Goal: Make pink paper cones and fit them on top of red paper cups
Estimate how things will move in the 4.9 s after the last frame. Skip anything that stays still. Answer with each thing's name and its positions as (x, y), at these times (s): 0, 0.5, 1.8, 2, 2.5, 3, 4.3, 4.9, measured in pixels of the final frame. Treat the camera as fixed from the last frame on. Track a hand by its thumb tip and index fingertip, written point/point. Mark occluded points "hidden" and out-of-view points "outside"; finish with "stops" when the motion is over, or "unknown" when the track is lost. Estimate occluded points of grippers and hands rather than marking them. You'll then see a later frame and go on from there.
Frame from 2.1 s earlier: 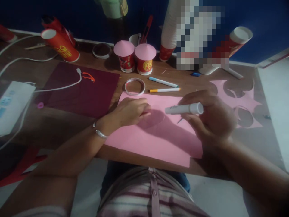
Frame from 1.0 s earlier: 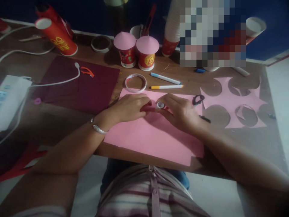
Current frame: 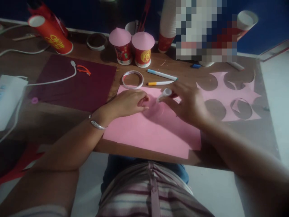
white glue stick: (165, 94) (160, 97) (164, 96) (161, 98) (184, 81) (158, 93) (158, 86) (166, 81)
left hand: (145, 106)/(146, 102) (145, 105)/(146, 102) (144, 106)/(146, 101) (143, 105)/(146, 102) (145, 106)/(147, 101) (160, 101)/(156, 87) (153, 93)/(150, 80) (146, 82)/(145, 77)
right hand: (163, 95)/(164, 96) (157, 100)/(158, 100) (161, 98)/(161, 97) (159, 100)/(158, 100) (178, 82)/(182, 83) (170, 87)/(162, 91) (163, 93)/(166, 86) (170, 88)/(174, 85)

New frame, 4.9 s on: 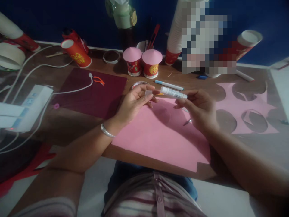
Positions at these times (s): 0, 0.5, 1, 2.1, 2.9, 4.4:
white glue stick: (173, 93) (166, 99) (165, 103) (173, 91) stops
pink paper circle (cone): (163, 112) (163, 112) (163, 112) (165, 114) (165, 102) (166, 111)
left hand: (155, 94)/(153, 90) (153, 89)/(152, 102) (158, 97)/(156, 105) (155, 120)/(157, 101) (161, 104)/(155, 104) (162, 110)/(154, 114)
right hand: (177, 100)/(181, 97) (171, 106)/(175, 101) (169, 110)/(169, 106) (165, 120)/(171, 110) (170, 106)/(171, 109) (169, 106)/(174, 110)

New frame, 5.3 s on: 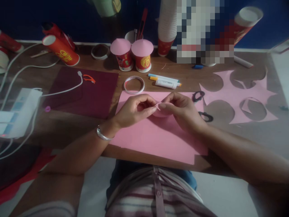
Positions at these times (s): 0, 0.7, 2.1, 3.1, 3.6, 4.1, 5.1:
pink paper circle (cone): (159, 110) (158, 110) (157, 104) (160, 101) (159, 102) (158, 102) (159, 104)
left hand: (158, 109)/(156, 109) (152, 109)/(154, 112) (153, 101)/(150, 107) (154, 101)/(151, 108) (159, 108)/(156, 107) (156, 107)/(153, 107) (155, 103)/(151, 107)
right hand: (157, 105)/(164, 107) (157, 106)/(164, 107) (163, 97)/(161, 97) (159, 105)/(160, 94) (156, 109)/(160, 94) (156, 109)/(158, 95) (155, 111)/(157, 97)

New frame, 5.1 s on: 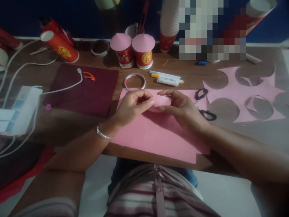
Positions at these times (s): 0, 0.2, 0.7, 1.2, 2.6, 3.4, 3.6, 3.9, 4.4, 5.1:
pink paper circle (cone): (160, 102) (161, 104) (160, 104) (158, 103) (156, 105) (154, 102) (154, 101) (149, 95) (146, 91) (145, 88)
left hand: (157, 101)/(153, 105) (158, 104)/(154, 107) (158, 101)/(153, 107) (160, 105)/(154, 107) (160, 107)/(157, 104) (152, 97)/(158, 95) (153, 99)/(157, 99) (147, 92)/(147, 93) (144, 87)/(145, 84) (141, 85)/(141, 80)
right hand: (157, 109)/(159, 95) (154, 110)/(158, 96) (153, 110)/(158, 96) (160, 105)/(162, 92) (165, 97)/(166, 87) (164, 94)/(166, 104) (166, 91)/(163, 103) (187, 95)/(182, 94) (205, 101)/(197, 93) (207, 96)/(199, 95)

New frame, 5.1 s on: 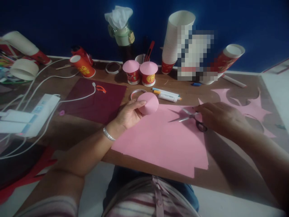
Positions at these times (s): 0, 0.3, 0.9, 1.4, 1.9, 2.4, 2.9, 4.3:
black-handled scissors: (191, 116) (193, 102) (168, 104) (169, 108) (162, 113) stops
left hand: (146, 101)/(146, 96) (145, 100)/(144, 93) (143, 98)/(144, 93) (142, 98)/(144, 93) (146, 100)/(149, 96) (148, 102)/(151, 99) stops
right hand: (202, 112)/(195, 111) (199, 104)/(191, 100) (174, 110)/(165, 105) (169, 123)/(162, 107) (160, 124)/(158, 114) (159, 124)/(157, 116) stops

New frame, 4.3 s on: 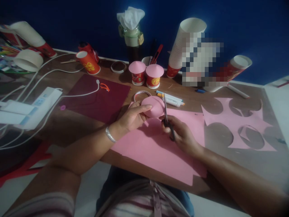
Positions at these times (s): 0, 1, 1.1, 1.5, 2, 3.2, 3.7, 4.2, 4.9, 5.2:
pink paper circle (cone): (154, 107) (150, 106) (150, 106) (150, 106) (149, 106) (148, 105) (147, 103) (147, 105) (149, 108) (150, 107)
black-handled scissors: (166, 117) (165, 118) (165, 118) (165, 120) (165, 120) stops
left hand: (153, 105)/(155, 103) (151, 105)/(153, 99) (151, 106)/(153, 99) (150, 106)/(152, 99) (150, 106)/(153, 99) (148, 104)/(150, 97) (147, 103)/(148, 96) (148, 104)/(150, 97) (150, 107)/(153, 104) (151, 107)/(153, 103)
right hand: (162, 127)/(160, 120) (163, 128)/(160, 125) (163, 128)/(160, 125) (163, 128)/(160, 127) (164, 128)/(159, 126) (164, 130)/(160, 127) stops

